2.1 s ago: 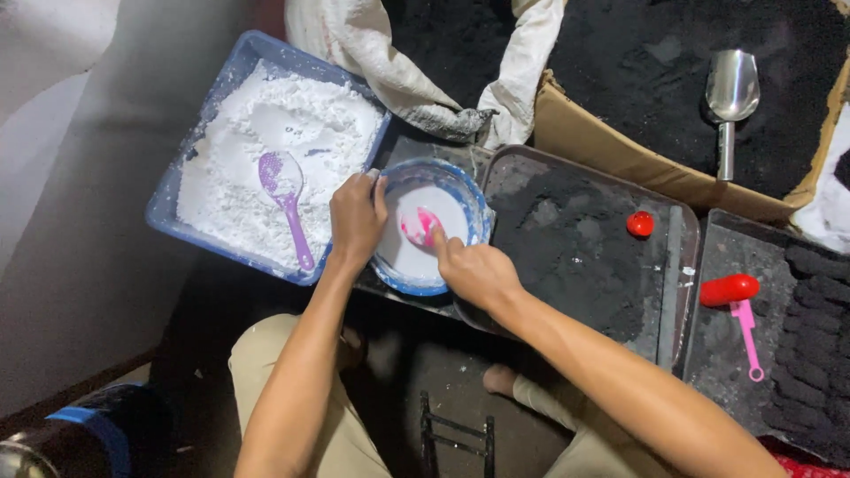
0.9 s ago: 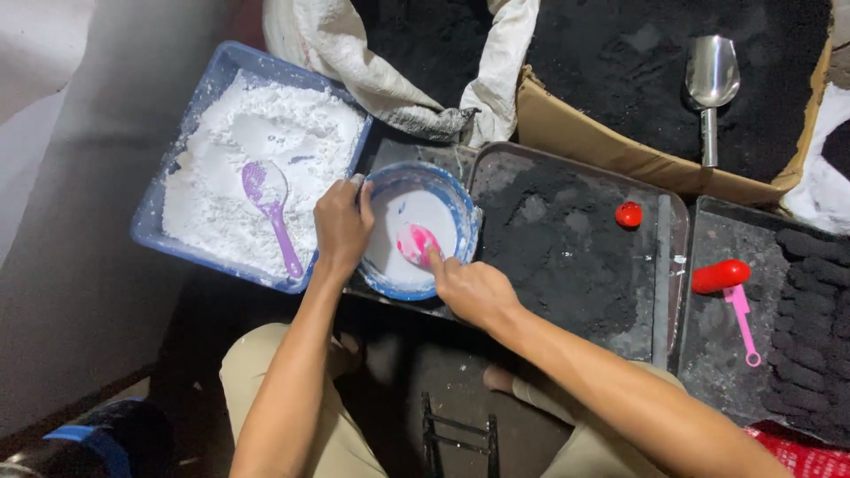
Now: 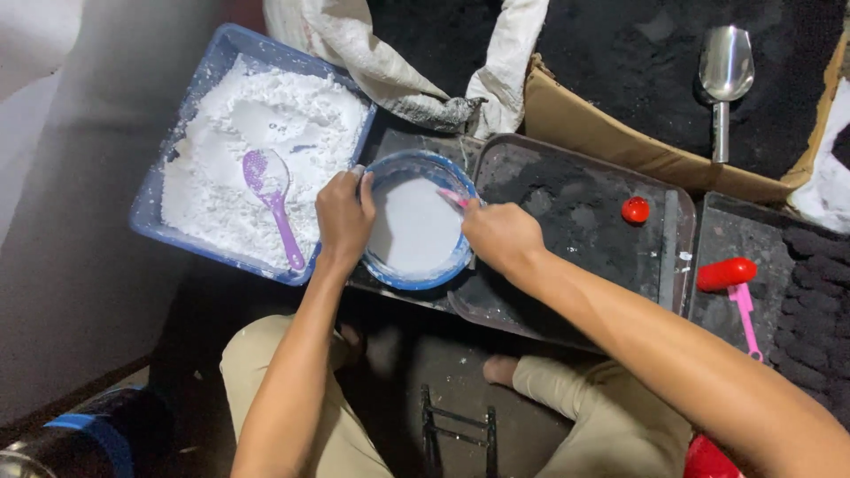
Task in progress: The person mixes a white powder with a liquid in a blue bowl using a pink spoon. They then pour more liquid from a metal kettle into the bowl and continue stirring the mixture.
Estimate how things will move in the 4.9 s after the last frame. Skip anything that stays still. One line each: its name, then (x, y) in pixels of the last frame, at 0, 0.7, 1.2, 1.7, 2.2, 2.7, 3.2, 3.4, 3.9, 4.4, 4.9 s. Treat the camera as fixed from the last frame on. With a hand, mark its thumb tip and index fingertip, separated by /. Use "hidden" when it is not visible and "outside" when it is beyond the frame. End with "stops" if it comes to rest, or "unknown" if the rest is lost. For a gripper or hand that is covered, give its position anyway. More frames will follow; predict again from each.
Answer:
pink plastic spoon: (457, 199) (443, 239) (420, 237) (410, 233) (395, 246) (420, 205) (424, 235) (404, 182) (395, 230) (426, 245) (423, 181)
right hand: (485, 221)/(478, 213) (462, 266)/(462, 249) (427, 249)/(430, 251) (415, 252)/(419, 241) (434, 264)/(413, 246) (455, 230)/(436, 208) (465, 238)/(435, 224) (450, 202)/(422, 186) (437, 250)/(409, 232) (470, 256)/(441, 239) (468, 198)/(444, 178)

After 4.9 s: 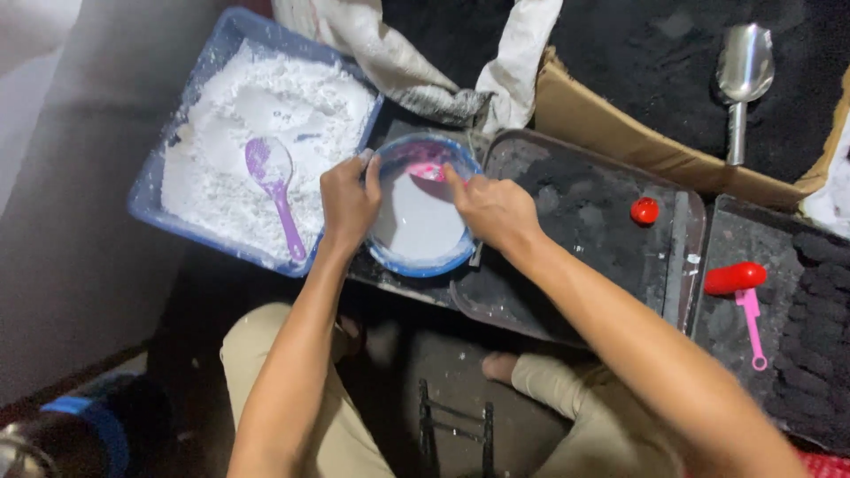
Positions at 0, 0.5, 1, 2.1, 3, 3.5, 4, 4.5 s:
pink plastic spoon: (429, 171) (459, 219) (447, 232) (423, 241) (431, 216) (427, 186) (441, 174) (442, 154)
left hand: (374, 156)/(374, 166) (369, 155)/(373, 168) (369, 155)/(375, 166) (368, 154)/(376, 166) (362, 163)/(368, 173) (362, 162)/(368, 177) (366, 165)/(358, 177) (358, 163)/(354, 175)
right hand: (475, 190)/(451, 168) (488, 245)/(479, 230) (459, 248)/(454, 242) (428, 245)/(432, 246) (444, 224)/(442, 223) (463, 211)/(446, 190) (463, 198)/(459, 179) (474, 182)/(469, 158)

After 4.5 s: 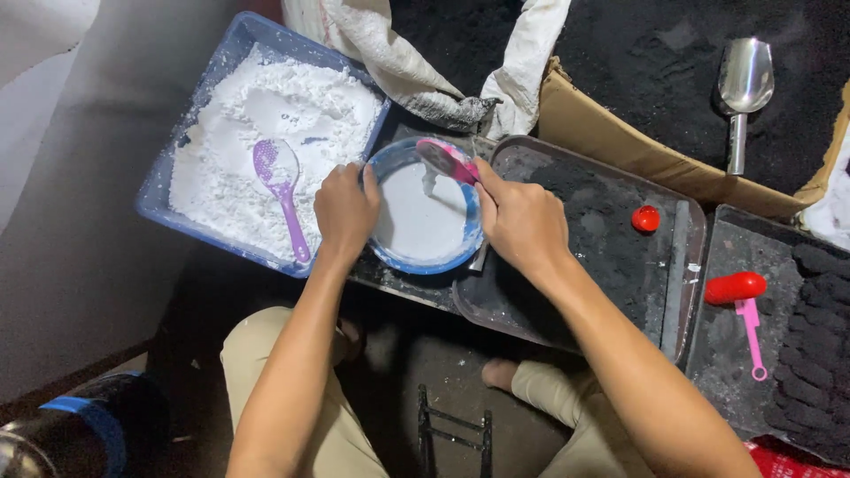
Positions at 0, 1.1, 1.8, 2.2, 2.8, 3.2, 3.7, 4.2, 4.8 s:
pink plastic spoon: (450, 162) (428, 241) (437, 234) (432, 186) (461, 232) (429, 233) (406, 229) (430, 209) (436, 240)
right hand: (482, 190)/(477, 166) (461, 261)/(439, 236) (463, 268)/(447, 236) (469, 192)/(458, 181) (485, 258)/(485, 258) (440, 248)/(442, 235) (437, 245)/(419, 226) (463, 244)/(442, 210) (447, 268)/(445, 269)

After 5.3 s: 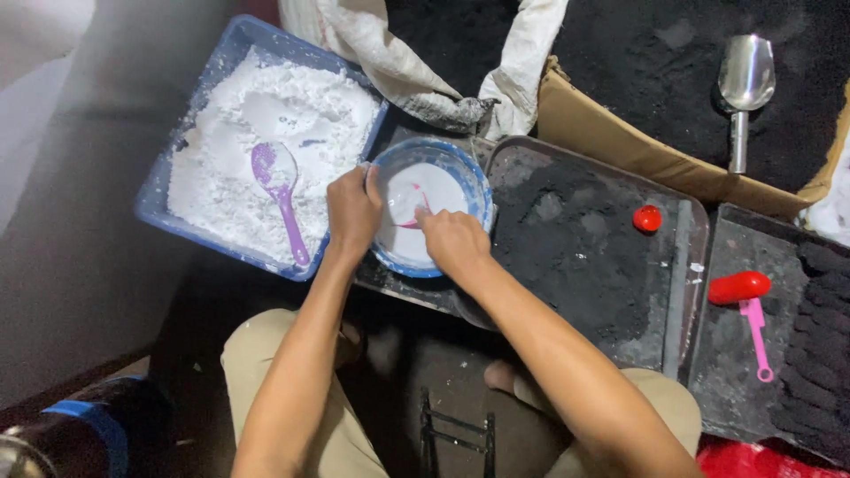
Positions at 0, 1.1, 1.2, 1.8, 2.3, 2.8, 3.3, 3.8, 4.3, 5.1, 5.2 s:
pink plastic spoon: (413, 208) (416, 256) (404, 254) (425, 198) (453, 223) (419, 262) (414, 218) (435, 232) (423, 264) (429, 214) (445, 211)
right hand: (440, 224)/(428, 228) (434, 276)/(435, 271) (423, 274)/(424, 270) (431, 205)/(427, 214) (461, 242)/(461, 244) (449, 277)/(444, 271) (428, 226)/(427, 236) (456, 239)/(455, 245) (450, 279)/(444, 274) (446, 217)/(447, 227) (459, 227)/(460, 226)

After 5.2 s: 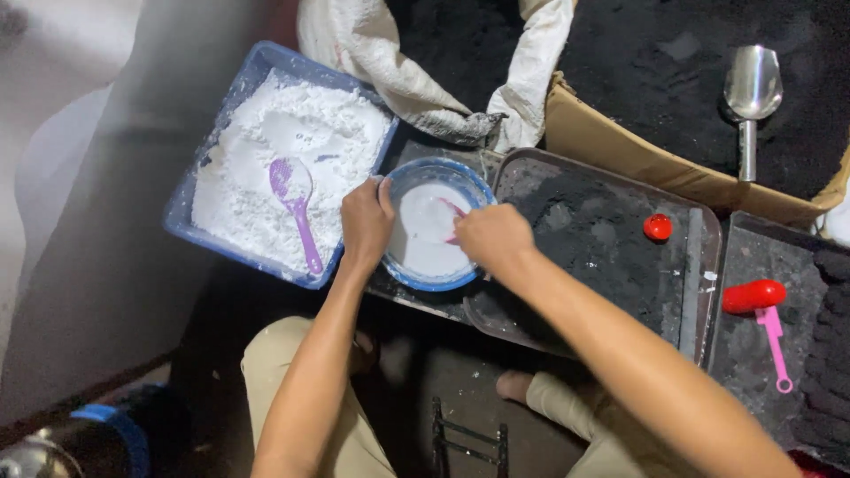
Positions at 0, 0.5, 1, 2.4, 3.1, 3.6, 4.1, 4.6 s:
pink plastic spoon: (454, 222) (438, 198) (436, 196) (422, 214) (440, 224) (433, 247) (459, 202) (463, 245)
right hand: (468, 238)/(469, 236) (472, 212)/(460, 197) (471, 205)/(453, 184) (438, 228)/(443, 218) (473, 239)/(458, 218) (471, 257)/(452, 236) (484, 220)/(481, 211) (483, 261)/(487, 269)

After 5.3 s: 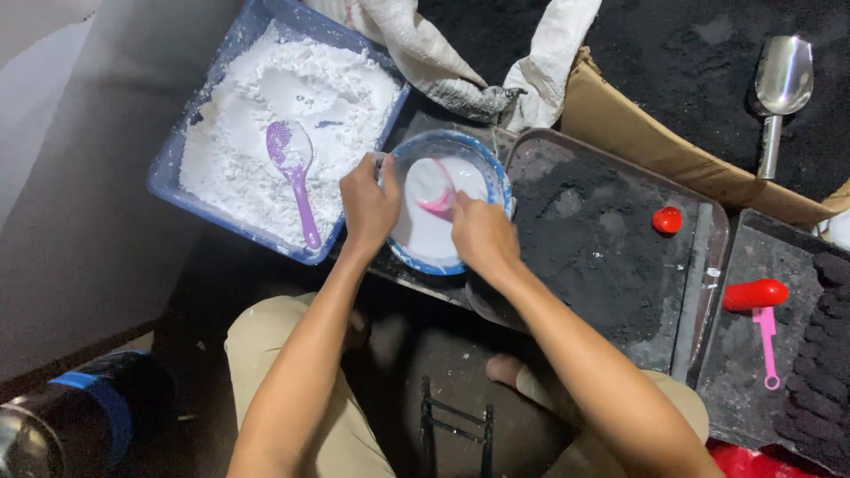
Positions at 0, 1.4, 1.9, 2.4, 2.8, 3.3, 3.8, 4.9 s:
pink plastic spoon: (436, 193) (465, 224) (426, 210) (454, 175) (460, 200) (453, 194) (440, 194) hidden
right hand: (453, 209)/(454, 203) (493, 243)/(490, 235) (438, 224)/(435, 224) (481, 214)/(464, 180) (488, 222)/(475, 198) (477, 220)/(469, 201) (462, 219)/(458, 220) (463, 260)/(466, 272)

